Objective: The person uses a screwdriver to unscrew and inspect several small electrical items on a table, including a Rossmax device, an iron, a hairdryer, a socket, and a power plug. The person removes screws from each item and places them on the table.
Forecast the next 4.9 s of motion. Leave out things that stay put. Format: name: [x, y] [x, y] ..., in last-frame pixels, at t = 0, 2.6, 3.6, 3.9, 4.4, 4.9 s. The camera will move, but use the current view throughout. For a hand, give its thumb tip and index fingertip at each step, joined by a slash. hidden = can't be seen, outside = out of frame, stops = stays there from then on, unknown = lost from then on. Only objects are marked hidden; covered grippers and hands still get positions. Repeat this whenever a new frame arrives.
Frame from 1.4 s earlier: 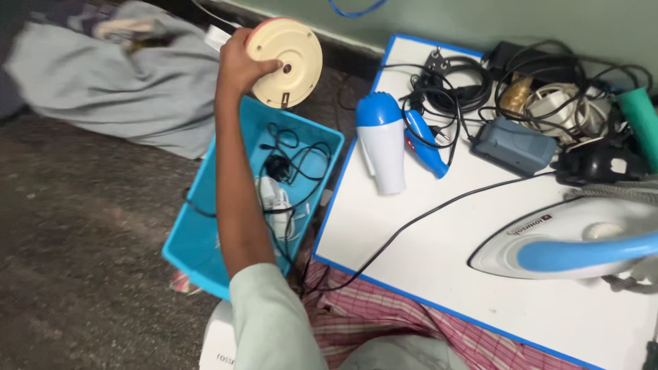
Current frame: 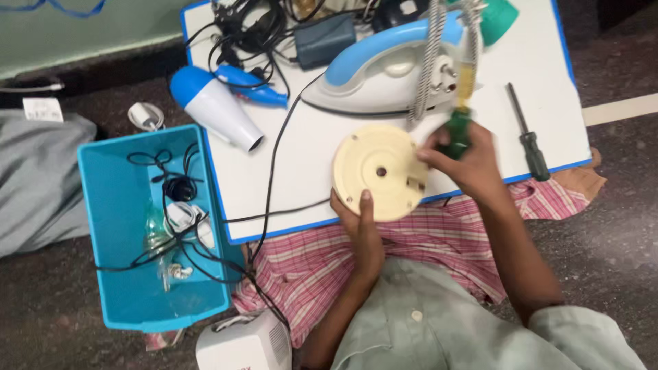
round cream extension cord reel: [380, 173] [476, 116] [435, 112] [433, 110] [406, 87] [402, 82]
green screwdriver with yellow shaft: [461, 115] [555, 172] [497, 133] [489, 133] [508, 169] [491, 156]
white and blue clothes iron: [382, 72] [576, 44] hidden hidden hidden hidden
left hand: [367, 192]/[340, 182] [537, 113]/[589, 22] [446, 177]/[449, 112] [450, 174]/[448, 112] [431, 147]/[425, 94] [427, 129]/[416, 94]
right hand: [420, 152]/[443, 143] [496, 182]/[521, 182] [465, 168]/[482, 159] [459, 165]/[477, 158] [496, 196]/[510, 171] [516, 185]/[522, 168]

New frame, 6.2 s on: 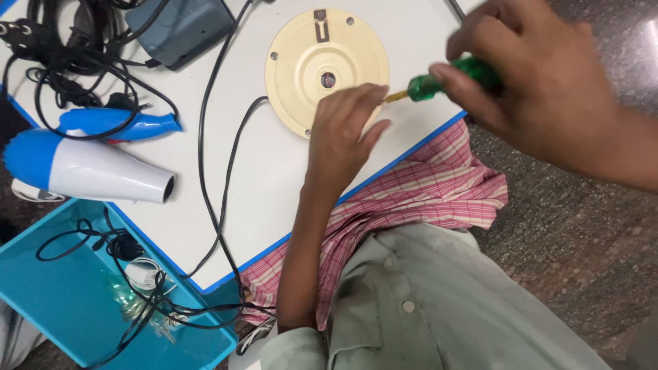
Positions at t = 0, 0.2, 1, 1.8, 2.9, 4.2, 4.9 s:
round cream extension cord reel: [327, 75] [326, 70] [336, 73] [337, 75] [336, 82] [331, 89] [327, 89]
green screwdriver with yellow shaft: [422, 88] [415, 85] [430, 75] [428, 110] hidden [435, 72] [425, 43]
left hand: [388, 118]/[380, 87] [398, 97]/[390, 84] [393, 93]/[393, 75] [390, 89]/[388, 72] [385, 92]/[387, 76] [384, 87]/[379, 78] [380, 82]/[375, 73]
right hand: [442, 80]/[469, 59] [439, 114]/[452, 69] [459, 87]/[448, 53] [442, 142]/[415, 106] unknown

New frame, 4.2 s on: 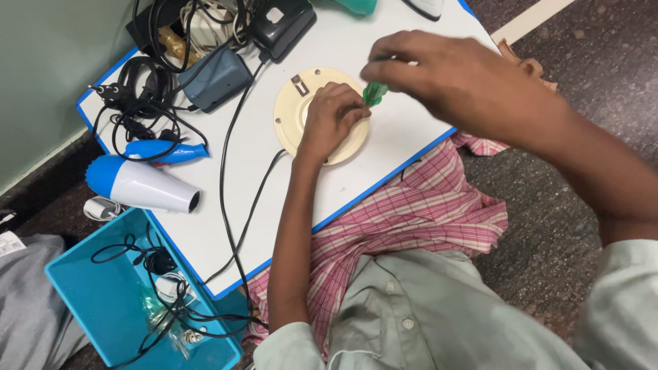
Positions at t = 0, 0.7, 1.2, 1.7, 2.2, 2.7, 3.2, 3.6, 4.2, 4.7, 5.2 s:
green screwdriver with yellow shaft: [374, 92] [371, 73] [372, 86] [374, 90] [374, 87] [371, 89] [372, 92] [381, 96] [373, 94] [361, 92] [364, 89]
left hand: [368, 115]/[364, 108] [364, 110]/[361, 104] [364, 114]/[364, 103] [366, 112]/[366, 105] [368, 111]/[361, 104] [359, 114]/[361, 88] [357, 115]/[357, 98] [354, 121]/[359, 96] [358, 122]/[358, 107] [369, 112]/[361, 99] [369, 114]/[362, 102]
right hand: [405, 90]/[375, 70] [394, 55]/[367, 22] [386, 83]/[375, 48] [388, 98]/[384, 57] [389, 80]/[417, 49] [407, 84]/[381, 64] [427, 87]/[391, 72] [435, 100]/[413, 81] [402, 99]/[407, 71] [358, 91]/[390, 62] [374, 86]/[408, 57]

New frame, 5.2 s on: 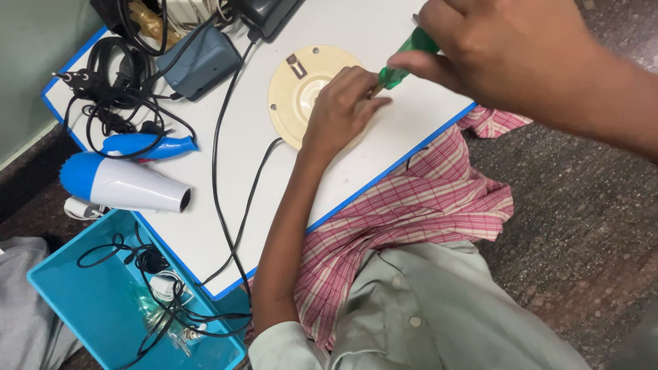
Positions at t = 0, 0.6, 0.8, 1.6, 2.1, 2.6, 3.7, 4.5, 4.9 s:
round cream extension cord reel: [320, 98] [318, 97] [320, 100] [316, 101] [305, 91] [326, 98] [321, 88] [317, 84] [314, 82]
green screwdriver with yellow shaft: [392, 75] [396, 70] [387, 76] [384, 71] [449, 69] [510, 68] [349, 102] [341, 94] [345, 78]
left hand: [385, 98]/[376, 85] [382, 97]/[376, 88] [378, 94]/[376, 85] [376, 95]/[372, 76] [369, 86]/[372, 75] [321, 66]/[320, 39] [286, 70]/[279, 44] [301, 90]/[270, 44] [298, 89]/[268, 42]
right hand: [404, 71]/[444, 34] [403, 78]/[440, 42] [411, 86]/[398, 42] [401, 74]/[405, 56] [409, 88]/[398, 82] [544, 81]/[539, 68] [373, 126]/[356, 97] [356, 112]/[355, 92] [366, 98]/[358, 69]

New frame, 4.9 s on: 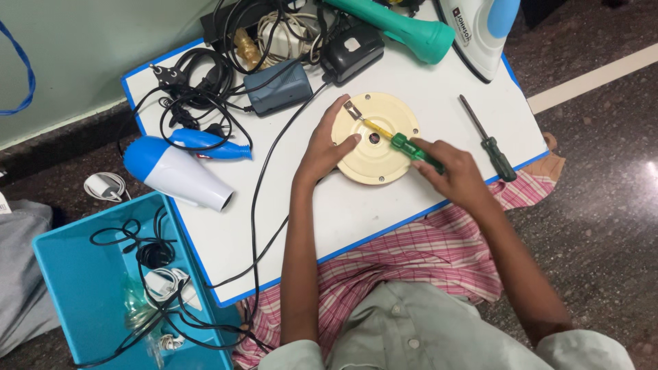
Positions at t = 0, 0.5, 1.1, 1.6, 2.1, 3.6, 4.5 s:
round cream extension cord reel: [373, 138] [376, 147] [388, 143] [382, 150] [379, 146] [366, 172] [359, 154]
green screwdriver with yellow shaft: [401, 143] [409, 97] [426, 74] [523, 174] [517, 202] [471, 188] [445, 188]
left hand: [358, 139]/[347, 96] [358, 145]/[354, 102] [368, 144]/[365, 101] [367, 125]/[359, 109] [362, 125]/[356, 111] [369, 168]/[363, 140] [372, 160]/[361, 134]
right hand: [413, 164]/[413, 140] [432, 97]/[422, 79] [457, 45]/[446, 40] [514, 191]/[522, 180] [509, 217]/[519, 203] [476, 213]/[480, 194] [483, 207]/[493, 192]

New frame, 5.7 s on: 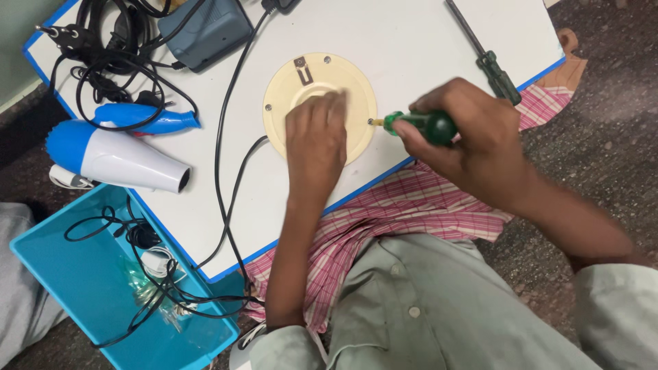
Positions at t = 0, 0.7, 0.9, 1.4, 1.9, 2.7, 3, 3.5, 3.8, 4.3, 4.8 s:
round cream extension cord reel: [320, 110] [324, 98] [326, 95] [326, 94] [322, 97] [317, 101] [322, 100] [334, 104] [354, 112] [359, 103] [357, 105]
green screwdriver with yellow shaft: [399, 123] [396, 105] [399, 106] [405, 101] [391, 106] [370, 114] [392, 124] [464, 138] [460, 150] [450, 149] [460, 124]
left hand: [342, 121]/[336, 92] [388, 122]/[383, 106] [390, 121]/[384, 107] [381, 120]/[383, 108] [385, 119]/[372, 91] [352, 105]/[361, 68] [352, 113]/[361, 68] [349, 94]/[322, 44] [361, 113]/[320, 55] [367, 100]/[325, 55] [368, 101]/[328, 57]
right hand: [399, 131]/[423, 112] [451, 110]/[414, 96] [437, 118]/[423, 91] [445, 104]/[421, 87] [395, 102]/[421, 82] [418, 132]/[421, 128] [420, 126]/[390, 75] [471, 145]/[464, 124] [460, 161]/[463, 129] [459, 162]/[449, 132] [477, 144]/[448, 119]

